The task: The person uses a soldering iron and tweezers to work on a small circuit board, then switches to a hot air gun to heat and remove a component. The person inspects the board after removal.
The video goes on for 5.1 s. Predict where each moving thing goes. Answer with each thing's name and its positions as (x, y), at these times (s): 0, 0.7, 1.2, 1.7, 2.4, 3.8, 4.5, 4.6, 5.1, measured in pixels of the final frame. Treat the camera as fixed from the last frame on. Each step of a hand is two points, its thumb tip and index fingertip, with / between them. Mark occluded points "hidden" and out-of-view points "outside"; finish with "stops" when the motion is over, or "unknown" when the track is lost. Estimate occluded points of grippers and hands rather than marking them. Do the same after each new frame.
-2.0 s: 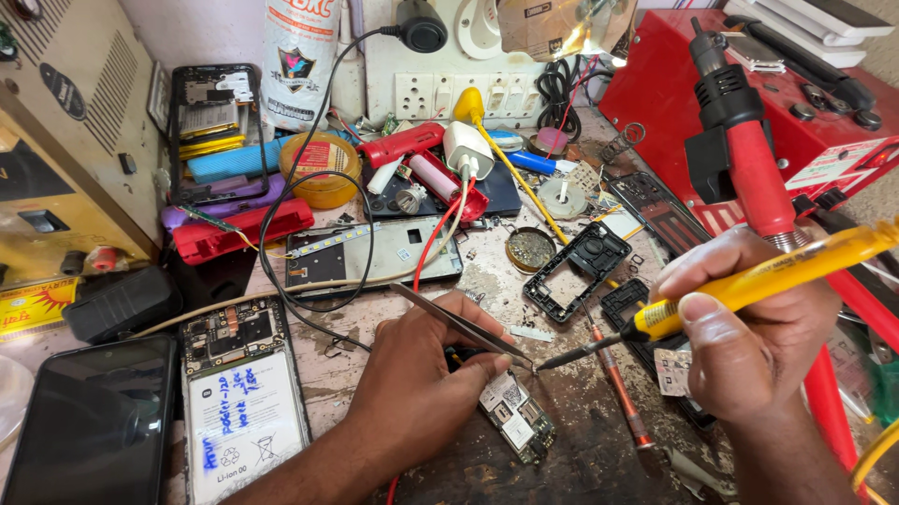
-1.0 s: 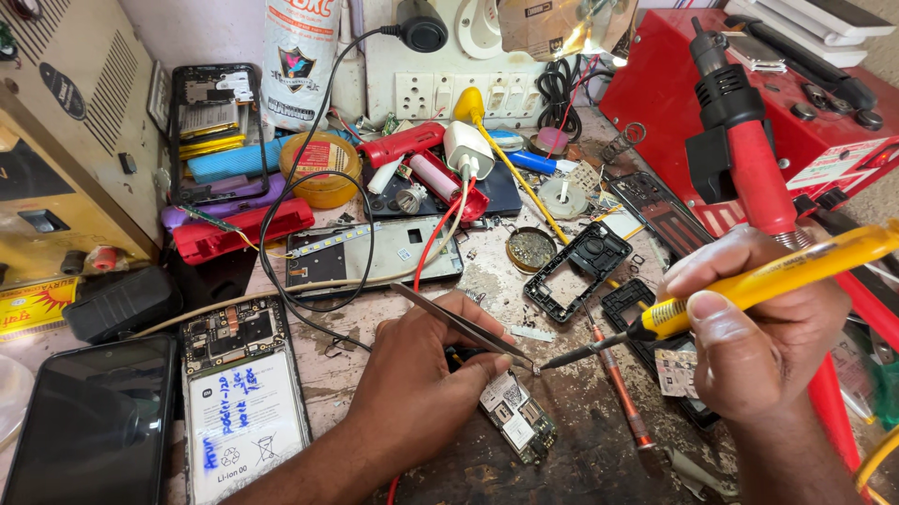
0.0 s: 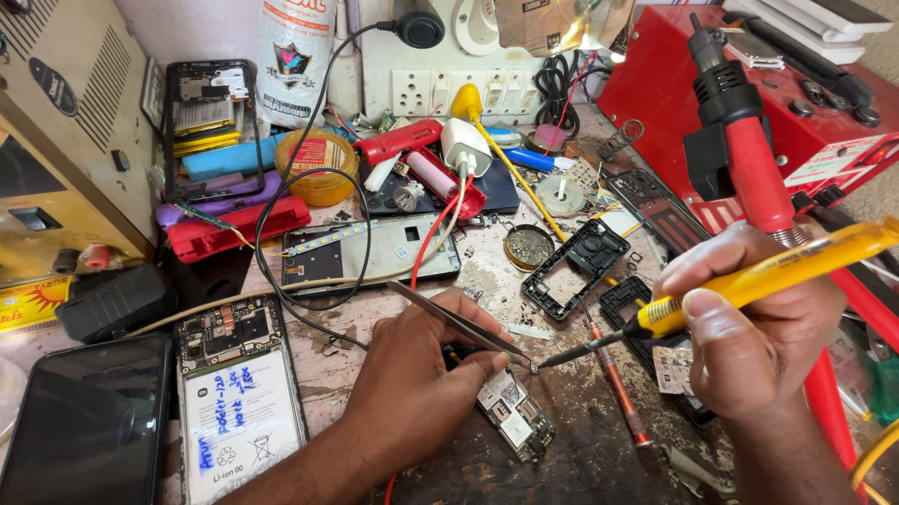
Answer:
yellow soldering iron: (733, 290) (778, 282) (841, 269) outside (676, 151) stops
metal tweezers: (461, 321) (461, 326) (461, 327) (437, 307) (434, 320) (584, 314) (600, 372) stops
small phone circuit board: (511, 412) (511, 413) (511, 416) (507, 415) (497, 423) (497, 423) (511, 488) (517, 501) outside
left hand: (499, 359)/(496, 341) (499, 363)/(494, 340) (505, 371)/(489, 345) (489, 336)/(485, 321) (485, 345)/(483, 325) (433, 454)/(399, 418) (421, 458)/(450, 426) (443, 470)/(460, 433) outside
right hand: (707, 296)/(695, 286) (789, 275)/(766, 271) outside/(881, 265) (878, 40)/(862, 48) (621, 183)/(674, 160) (568, 339)/(588, 320) outside/(529, 441) outside/(538, 453) outside/(557, 494)

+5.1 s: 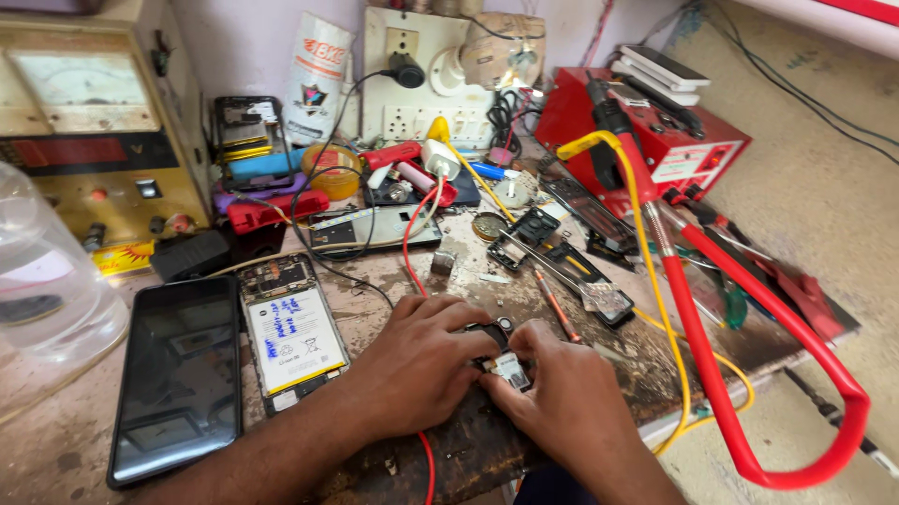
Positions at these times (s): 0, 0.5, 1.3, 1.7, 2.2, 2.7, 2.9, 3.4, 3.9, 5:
small phone circuit board: (506, 368) (514, 392) (501, 465) (507, 388) (506, 392) (510, 402) (506, 404) (506, 400) (505, 404) (520, 417)
small metal cylinder weight: (442, 264) (442, 264) (442, 264) (442, 264) (442, 264) (442, 264) (442, 264) (446, 270) (514, 371) (520, 392)
left hand: (472, 378)/(493, 355) (471, 393)/(494, 375) (459, 469)/(477, 436) (470, 388)/(487, 378) (465, 383)/(485, 374) (468, 400)/(490, 391) (469, 407)/(489, 392) (477, 416)/(488, 383) (475, 406)/(471, 363) (479, 421)/(486, 339)
right hand: (485, 382)/(517, 342) (488, 406)/(520, 366) (481, 478)/(506, 421) (486, 395)/(515, 352) (493, 399)/(522, 363) (549, 396)/(525, 381) (536, 377)/(516, 356) (434, 278)/(429, 252) (515, 396)/(501, 356) (508, 447)/(558, 391)

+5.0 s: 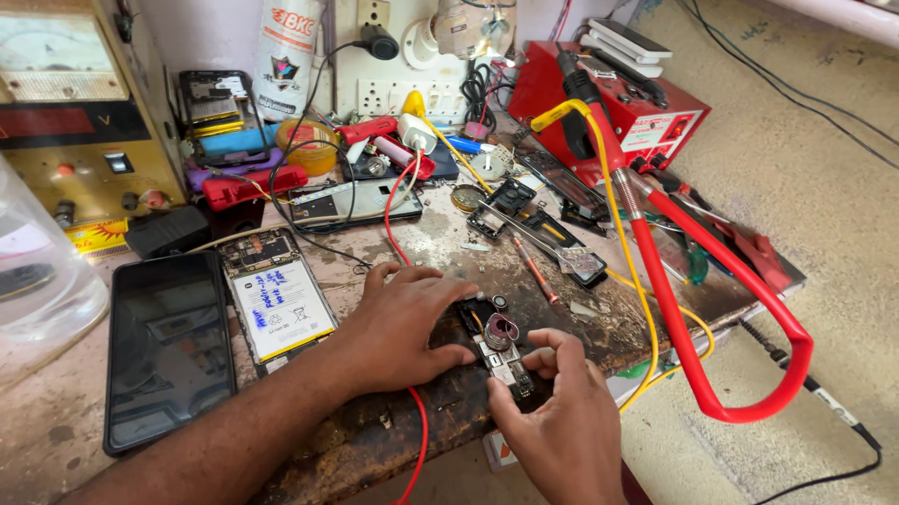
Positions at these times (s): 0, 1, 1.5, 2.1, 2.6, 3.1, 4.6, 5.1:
small phone circuit board: (503, 359) (508, 376) (509, 379) (506, 373) (508, 369) (505, 365) (504, 353) (511, 356)
orange precision screwdriver: (535, 272) (535, 272) (535, 272) (535, 272) (535, 272) (531, 272) (569, 359) (556, 359)
left hand: (465, 364)/(469, 290) (488, 414)/(496, 370) (495, 427)/(491, 379) (489, 432)/(481, 394) (484, 422)/(480, 397) (484, 423)/(481, 397) (493, 410)/(485, 398) (525, 416)/(496, 397)
right hand: (493, 386)/(538, 333) (497, 435)/(549, 350) (515, 423)/(549, 371) (509, 420)/(543, 351) (522, 422)/(548, 348) (549, 286)/(556, 274) (589, 367)/(569, 348) (566, 372)/(552, 346)

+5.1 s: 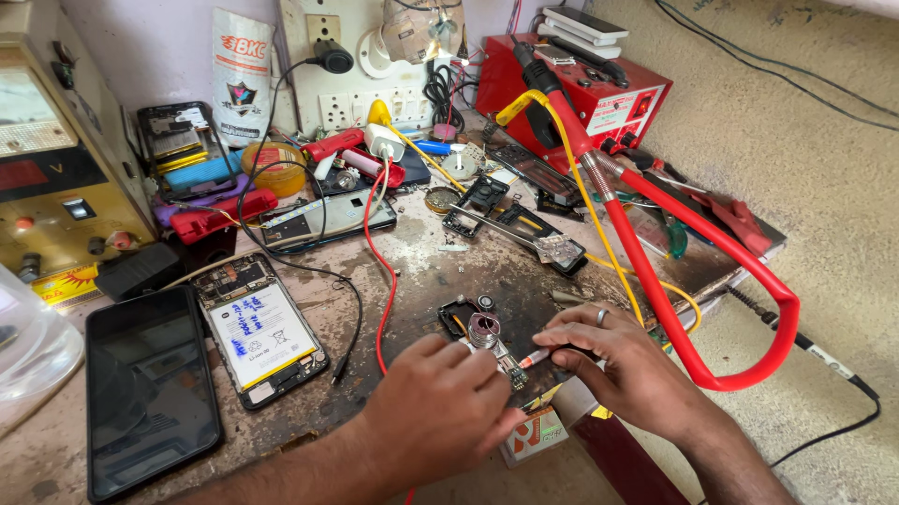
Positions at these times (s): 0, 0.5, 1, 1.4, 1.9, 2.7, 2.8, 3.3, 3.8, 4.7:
small phone circuit board: (494, 358) (498, 361) (499, 362) (500, 361) (491, 371) (491, 371) (491, 371) (503, 390) (506, 371) (504, 370)
left hand: (515, 419)/(483, 403) (514, 417)/(489, 407) (511, 431)/(487, 408) (513, 431)/(487, 412) (472, 338)/(457, 349) (463, 308)/(465, 308) (474, 327)/(475, 319) (503, 451)/(509, 403) (505, 427)/(493, 409) (504, 427)/(492, 417)
right hand: (555, 367)/(538, 342) (550, 368)/(536, 345) (550, 366)/(534, 343) (549, 366)/(534, 346) (484, 276)/(481, 266) (544, 271)/(532, 254) (563, 288)/(548, 271) (558, 400)/(550, 383) (538, 412)/(531, 397) (534, 416)/(528, 396)

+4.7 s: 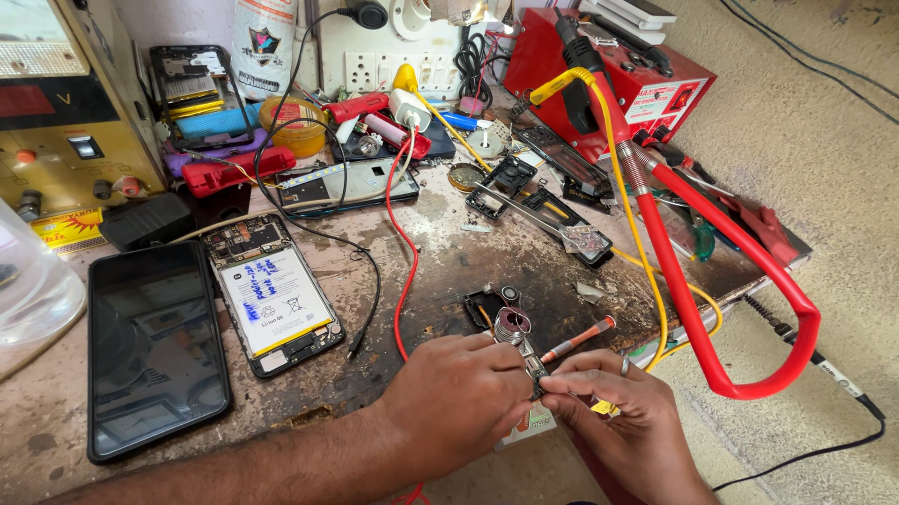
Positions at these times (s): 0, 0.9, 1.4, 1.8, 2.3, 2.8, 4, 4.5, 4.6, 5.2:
metal tweezers: (520, 209) (520, 209) (520, 209) (520, 209) (520, 209) (520, 209) (539, 215) (709, 153) (733, 178) (645, 322)
red and black hot air gun: (590, 73) (590, 73) (590, 73) (590, 73) (590, 73) (592, 69) (715, 406) (705, 365) (693, 370) (614, 488)
left hand: (524, 416)/(512, 405) (522, 412)/(508, 405) (525, 414)/(511, 404) (517, 420)/(503, 405) (540, 387)/(517, 375) (511, 331)/(499, 322) (522, 218)/(537, 212) (696, 176)/(698, 185) (732, 197)/(738, 204) (612, 339)/(665, 311)
right hand: (551, 406)/(547, 386) (554, 405)/(549, 385) (553, 405)/(548, 381) (585, 379)/(587, 353) (657, 118)/(655, 108) (592, 112)/(620, 97) (674, 414)/(700, 380) (632, 369)/(661, 348) (626, 372)/(653, 358) (555, 475)/(584, 459)

